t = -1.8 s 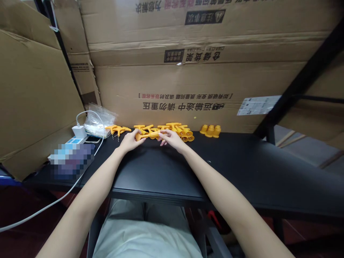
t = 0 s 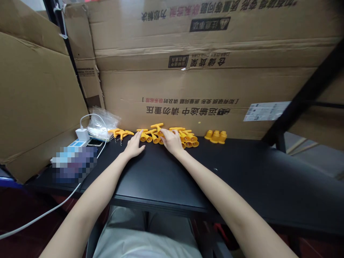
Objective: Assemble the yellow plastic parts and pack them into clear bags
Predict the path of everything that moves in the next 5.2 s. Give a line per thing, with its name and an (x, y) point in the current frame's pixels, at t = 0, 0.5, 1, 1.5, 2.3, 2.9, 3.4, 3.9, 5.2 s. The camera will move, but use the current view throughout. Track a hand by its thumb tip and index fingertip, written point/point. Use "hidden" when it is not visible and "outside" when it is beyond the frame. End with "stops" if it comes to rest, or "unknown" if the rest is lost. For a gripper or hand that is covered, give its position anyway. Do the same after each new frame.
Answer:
yellow T-handle with metal screw: (126, 133) (126, 133) (126, 133) (128, 137) (133, 140) (133, 141) (129, 133) (141, 137) (147, 141)
yellow bell-shaped plastic sleeve: (215, 137) (215, 137) (215, 137) (215, 137) (216, 135) (216, 135) (200, 124) (164, 140) (163, 142)
left hand: (144, 146)/(143, 130) (142, 146)/(143, 140) (127, 141)/(125, 138) (128, 133)/(128, 132) (135, 140)/(133, 143) (135, 140)/(134, 142) (132, 135)/(133, 133) (140, 140)/(142, 135) (143, 143)/(147, 138)
right hand: (162, 136)/(159, 131) (160, 142)/(158, 133) (157, 141)/(153, 135) (156, 141)/(152, 135) (207, 139)/(209, 135) (207, 137)/(209, 134) (193, 123)/(197, 120) (164, 142)/(162, 138) (160, 146)/(159, 139)

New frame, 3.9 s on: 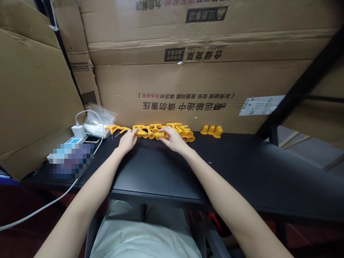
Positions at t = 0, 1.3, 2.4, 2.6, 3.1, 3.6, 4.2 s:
yellow T-handle with metal screw: (138, 133) (143, 137) stops
left hand: (137, 136)/(139, 131) (140, 139)/(144, 134) (140, 139)/(143, 134) (140, 138)/(143, 133) (140, 138)/(143, 133) (145, 139)/(142, 133) (145, 139)/(143, 134)
right hand: (160, 137)/(159, 133) (157, 141)/(156, 135) (159, 130)/(160, 142) (159, 130)/(158, 139) (160, 128)/(160, 139) (158, 136)/(158, 130) (159, 132)/(158, 137)

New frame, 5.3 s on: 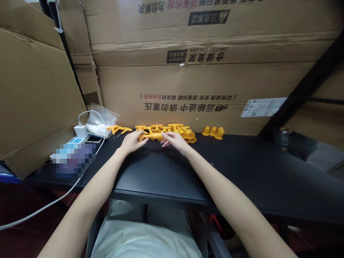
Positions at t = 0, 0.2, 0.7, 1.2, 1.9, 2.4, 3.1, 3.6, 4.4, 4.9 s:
yellow T-handle with metal screw: (145, 136) (145, 136) (159, 121) (156, 122) (154, 126) (154, 126) (154, 126) hidden hidden hidden
yellow bell-shaped plastic sleeve: (157, 135) (158, 135) (171, 124) (158, 128) (157, 132) (157, 132) (157, 132) hidden hidden hidden
yellow T-handle with metal screw: (126, 130) (126, 130) (126, 130) (126, 130) (126, 130) (131, 133) (130, 135) (133, 140) stops
left hand: (147, 139)/(145, 135) (147, 139)/(145, 134) (144, 136)/(143, 129) (142, 139)/(142, 140) (127, 138)/(124, 134) (132, 137)/(133, 138) (132, 141)/(136, 137) (136, 142)/(135, 140) stops
right hand: (160, 133)/(160, 137) (161, 132)/(159, 136) (172, 123)/(176, 124) (155, 131)/(152, 124) (155, 144)/(147, 136) (154, 147)/(147, 148) (153, 147)/(148, 149) (189, 128)/(186, 121) (210, 137)/(214, 134) (214, 135)/(217, 132)

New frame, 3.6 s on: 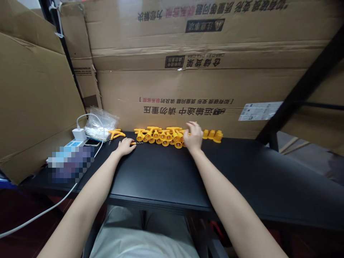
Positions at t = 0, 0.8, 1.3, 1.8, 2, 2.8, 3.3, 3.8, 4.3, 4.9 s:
yellow T-handle with metal screw: (132, 143) (132, 144) (132, 143) (133, 143) (133, 143) (130, 144) (134, 141) (137, 140) (140, 141) (142, 140)
yellow bell-shaped plastic sleeve: (218, 136) (218, 136) (218, 134) (220, 135) (220, 134) (211, 124) (158, 137) (156, 141) stops
left hand: (135, 145)/(134, 143) (135, 146)/(135, 143) (135, 145)/(135, 143) (136, 145)/(135, 143) (136, 145)/(135, 142) (132, 145)/(127, 140) (133, 142)/(134, 140) (135, 143)/(136, 139) (140, 142)/(142, 139) (141, 143)/(142, 140)
right hand: (187, 132)/(185, 124) (209, 141)/(213, 138) (212, 139)/(215, 136) (211, 139)/(213, 137) (211, 140)/(213, 138) (208, 127)/(210, 124) (164, 140)/(161, 134) (162, 144)/(156, 137) (159, 145)/(158, 137) (159, 139)/(159, 136)

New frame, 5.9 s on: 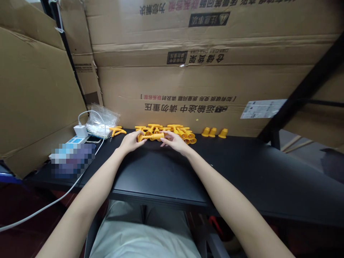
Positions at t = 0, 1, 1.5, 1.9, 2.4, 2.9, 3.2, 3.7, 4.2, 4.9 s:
yellow T-handle with metal screw: (144, 137) (143, 137) (143, 138) (144, 137) (144, 137) (148, 134) (168, 119) (144, 119) (140, 127) (140, 127)
yellow bell-shaped plastic sleeve: (157, 136) (157, 137) (158, 137) (157, 136) (157, 136) (164, 132) (180, 124) (148, 127) (142, 133) (142, 133)
left hand: (145, 140)/(143, 136) (146, 140)/(143, 137) (147, 140)/(144, 137) (146, 140)/(144, 136) (146, 141)/(145, 134) (146, 139)/(144, 127) (141, 138)/(142, 133) (141, 140)/(143, 142) (133, 137)/(134, 137) (120, 138)/(121, 133)
right hand: (160, 139)/(159, 132) (159, 137)/(158, 135) (161, 133)/(160, 141) (160, 136)/(159, 136) (161, 134)/(160, 138) (167, 129)/(166, 131) (179, 124)/(184, 125) (148, 130)/(144, 122) (148, 137)/(144, 127) (170, 137)/(165, 133)

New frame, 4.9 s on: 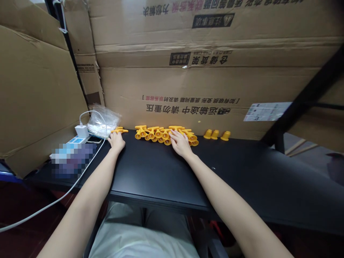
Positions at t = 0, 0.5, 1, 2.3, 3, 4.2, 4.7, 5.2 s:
yellow T-handle with metal screw: (121, 131) (118, 135) (118, 137) (127, 132) (138, 135) (140, 135) (147, 136) (144, 139)
yellow bell-shaped plastic sleeve: (208, 134) (208, 134) (208, 134) (210, 130) (163, 134) (166, 136) (162, 137) (159, 140)
left hand: (121, 139)/(122, 133) (122, 142)/(126, 138) (121, 139)/(123, 136) (129, 133)/(130, 131) (137, 137)/(139, 134) (141, 137)/(140, 135) (144, 137)/(147, 133) (143, 142)/(145, 137)
right hand: (171, 139)/(166, 134) (170, 139)/(165, 134) (172, 138)/(167, 133) (206, 134)/(206, 131) (165, 137)/(164, 132) (166, 140)/(165, 135) (163, 140)/(159, 135) (160, 142)/(158, 136)

